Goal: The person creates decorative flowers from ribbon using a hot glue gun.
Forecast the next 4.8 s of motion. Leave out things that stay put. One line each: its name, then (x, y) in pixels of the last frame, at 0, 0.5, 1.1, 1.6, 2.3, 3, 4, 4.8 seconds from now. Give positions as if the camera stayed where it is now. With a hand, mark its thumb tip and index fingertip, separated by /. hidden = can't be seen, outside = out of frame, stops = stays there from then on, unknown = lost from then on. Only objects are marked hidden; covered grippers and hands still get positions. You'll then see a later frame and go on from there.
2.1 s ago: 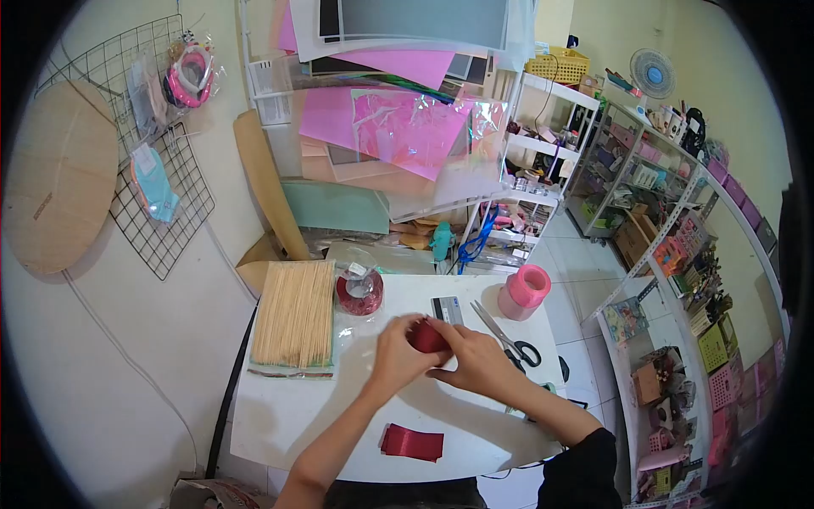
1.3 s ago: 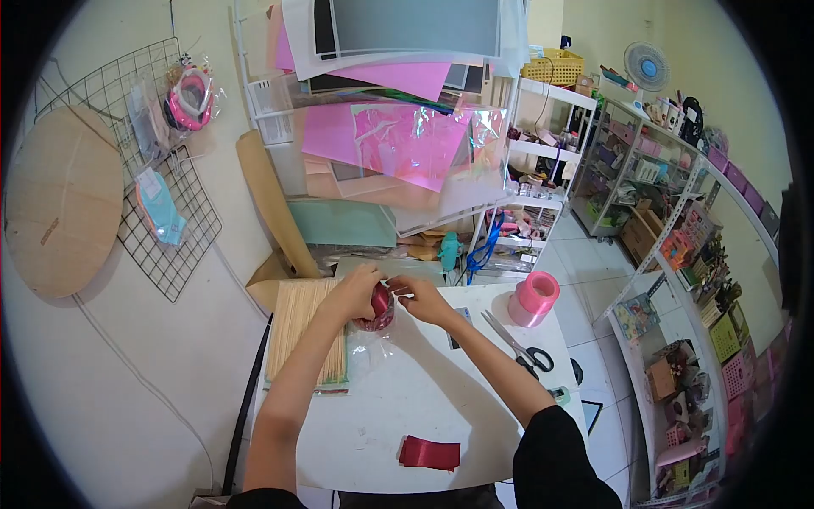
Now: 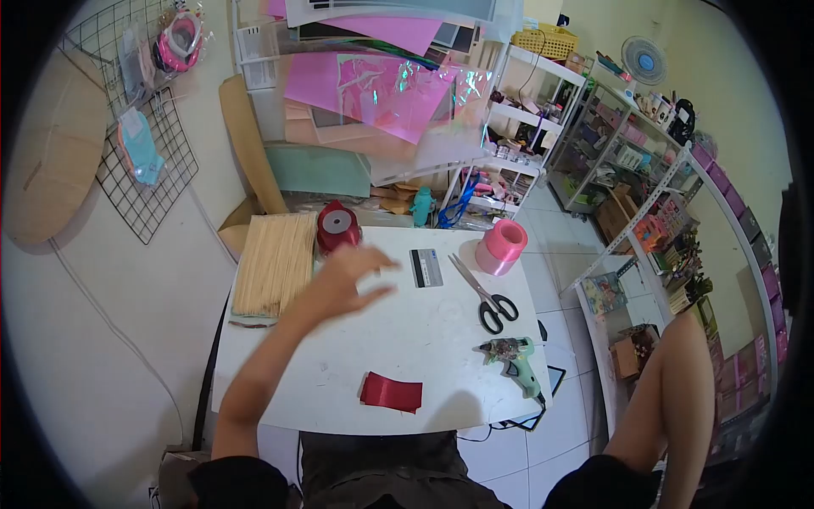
red satin ribbon piece: (392, 393) (392, 393) (393, 378) (393, 333) (403, 327) (413, 328) (358, 282) (382, 276)
mint green hot glue gun: (514, 358) (514, 358) (514, 358) (514, 358) (514, 358) (511, 354) (524, 355) (456, 333)
left hand: (390, 298)/(393, 274) (395, 408)/(393, 372) (376, 376)/(367, 358) (395, 350)/(386, 326) (402, 347)/(401, 314) (414, 346)/(404, 319) (366, 303)/(345, 277) (380, 296)/(369, 267)

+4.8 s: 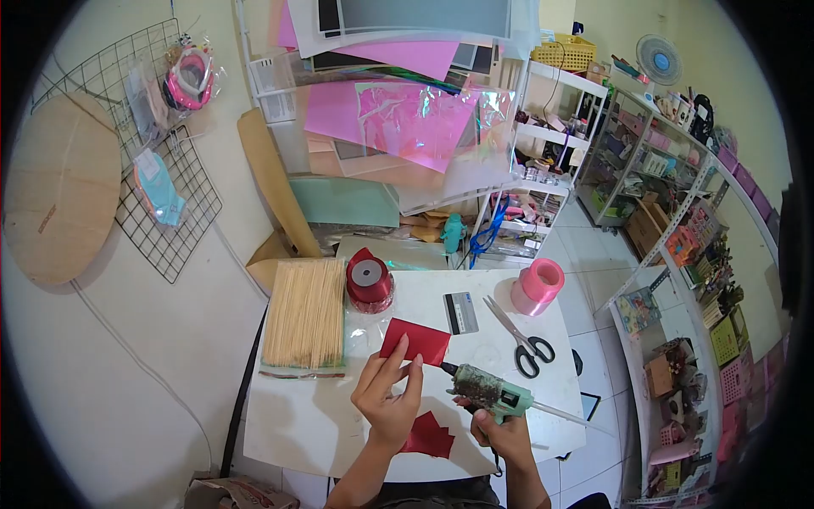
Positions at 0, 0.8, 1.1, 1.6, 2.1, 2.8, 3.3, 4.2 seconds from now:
red satin ribbon piece: (416, 342) (404, 339) (405, 339) (408, 339) (409, 340) (413, 338) (414, 339) (437, 350)
mint green hot glue gun: (492, 392) (476, 381) (479, 385) (481, 385) (481, 385) (481, 387) (482, 387) (523, 367)
left hand: (414, 360)/(403, 334) (406, 353)/(390, 332) (409, 354)/(390, 333) (411, 354)/(393, 332) (412, 355)/(395, 334) (415, 355)/(403, 331) (415, 355)/(402, 333) (438, 369)/(426, 340)
right hand: (472, 408)/(466, 398) (457, 394)/(453, 387) (460, 397)/(461, 392) (460, 397)/(464, 401) (458, 398)/(462, 398) (458, 401)/(468, 390) (458, 398)/(467, 391) (481, 387)/(492, 365)

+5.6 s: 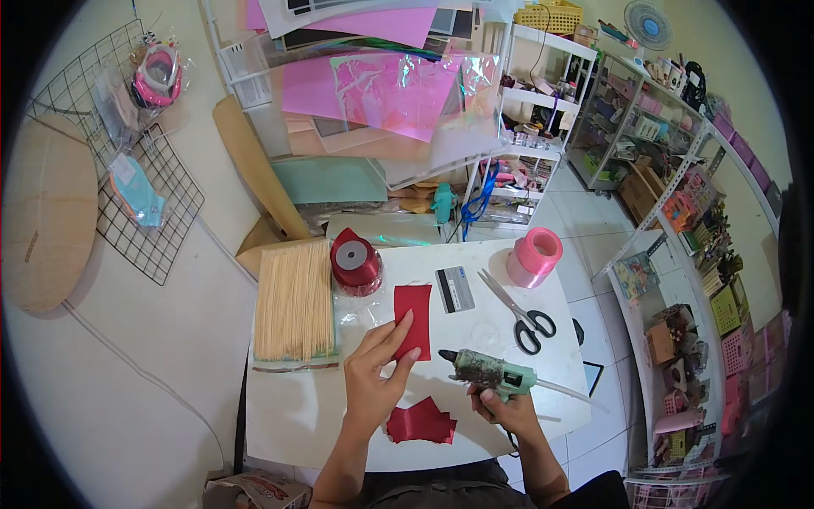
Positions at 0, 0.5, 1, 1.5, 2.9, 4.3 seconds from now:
red satin ribbon piece: (412, 322) (414, 326) (414, 327) (414, 327) (453, 358) (446, 360)
mint green hot glue gun: (495, 374) (487, 381) (485, 381) (486, 381) (472, 350) (472, 350)
left hand: (416, 350)/(408, 314) (413, 354)/(411, 320) (417, 356)/(412, 320) (418, 356)/(412, 320) (440, 378)/(449, 343) (436, 410)/(441, 355)
right hand: (480, 388)/(472, 388) (468, 396)/(470, 395) (465, 399)/(467, 394) (466, 399)/(468, 392) (476, 384)/(465, 377) (453, 389)/(457, 378)

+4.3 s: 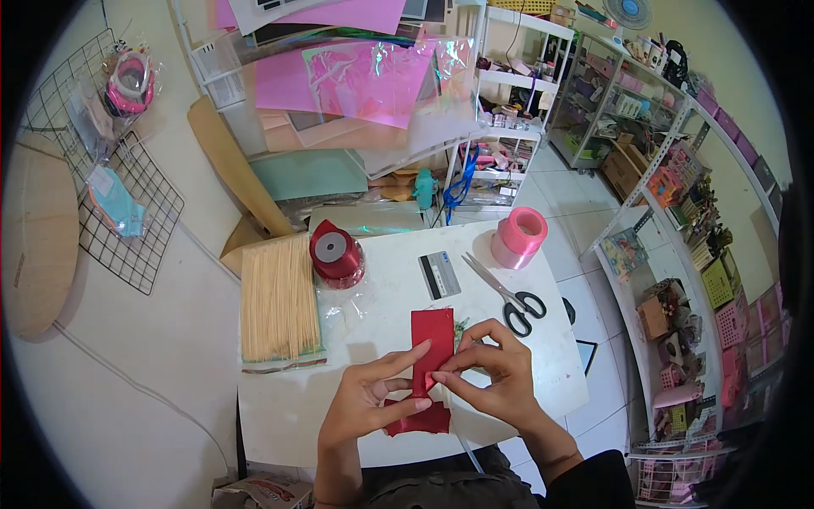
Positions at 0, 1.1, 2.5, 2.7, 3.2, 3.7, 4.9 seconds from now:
red satin ribbon piece: (432, 349) (427, 347) (417, 344) (414, 342) (417, 341) (419, 342) (442, 370)
left hand: (427, 401)/(427, 344) (429, 395)/(422, 346) (416, 386)/(410, 344) (415, 390)/(409, 344) (426, 389)/(415, 346) (428, 389)/(416, 347) (423, 396)/(411, 353)
right hand: (442, 379)/(445, 368) (440, 373)/(457, 357) (432, 377)/(452, 318) (432, 379)/(451, 320) (433, 372)/(459, 320) (436, 372)/(463, 320) (460, 359)/(457, 338)

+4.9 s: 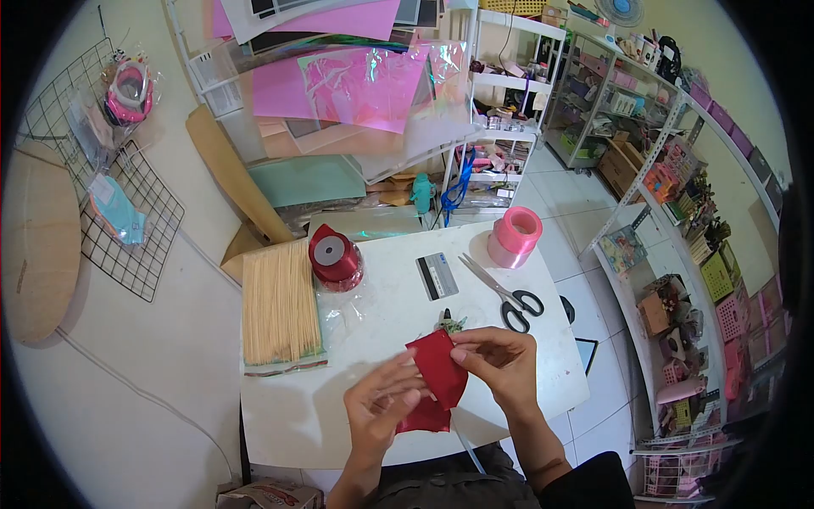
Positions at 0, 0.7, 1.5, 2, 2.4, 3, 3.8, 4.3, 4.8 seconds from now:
red satin ribbon piece: (439, 366) (422, 383) (413, 397) (412, 403) (410, 402) (412, 403) (427, 399) stops
left hand: (420, 392)/(408, 351) (396, 369)/(368, 334) (390, 374)/(344, 331) (391, 378)/(339, 330) (391, 378)/(331, 329) (401, 388)/(329, 328) (418, 400)/(352, 332) (415, 403)/(350, 339) (416, 402)/(355, 340)
right hand: (456, 355)/(453, 335) (440, 375)/(437, 351) (436, 402)/(420, 378) (434, 408)/(420, 386) (431, 407)/(418, 386) (432, 407)/(424, 390) (431, 383)/(443, 326) unknown

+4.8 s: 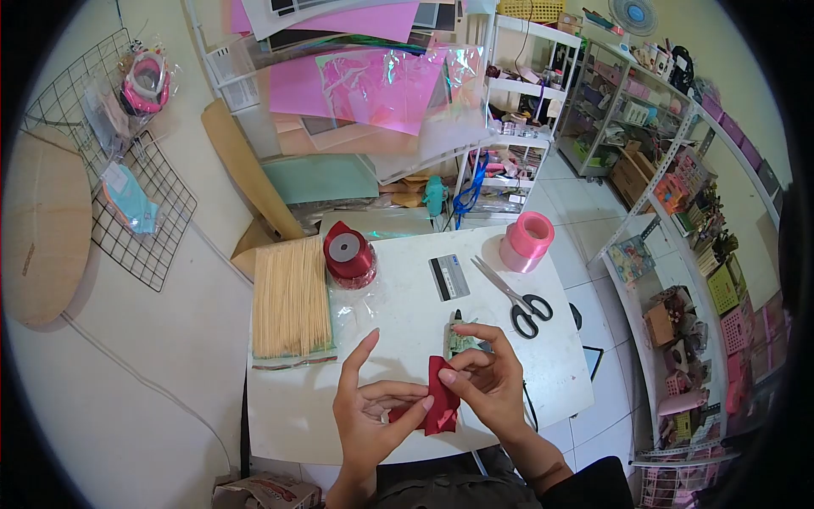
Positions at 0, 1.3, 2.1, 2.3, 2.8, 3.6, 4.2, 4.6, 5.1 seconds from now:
red satin ribbon piece: (441, 393) (443, 387) (448, 375) (443, 376) (443, 374) (405, 342) (400, 343) (431, 339) (451, 356)
mint green hot glue gun: (463, 342) (463, 342) (463, 342) (463, 342) (463, 342) (463, 342) (491, 336) (534, 344) (528, 348)
left hand: (427, 398)/(370, 335) (430, 395)/(379, 334) (445, 396)/(393, 334) (447, 395)/(401, 336) (445, 396)/(409, 340) (399, 354)/(392, 344) (396, 345)/(390, 333) (427, 345)/(416, 330) (445, 360)/(431, 345)
right hand: (443, 376)/(458, 327) (448, 373)/(443, 377) (452, 363)/(449, 366) (451, 364)/(448, 365) (451, 361)/(448, 362) (484, 373)/(490, 325) (498, 363)/(504, 330) (508, 377)/(501, 363) (496, 385)/(490, 378)

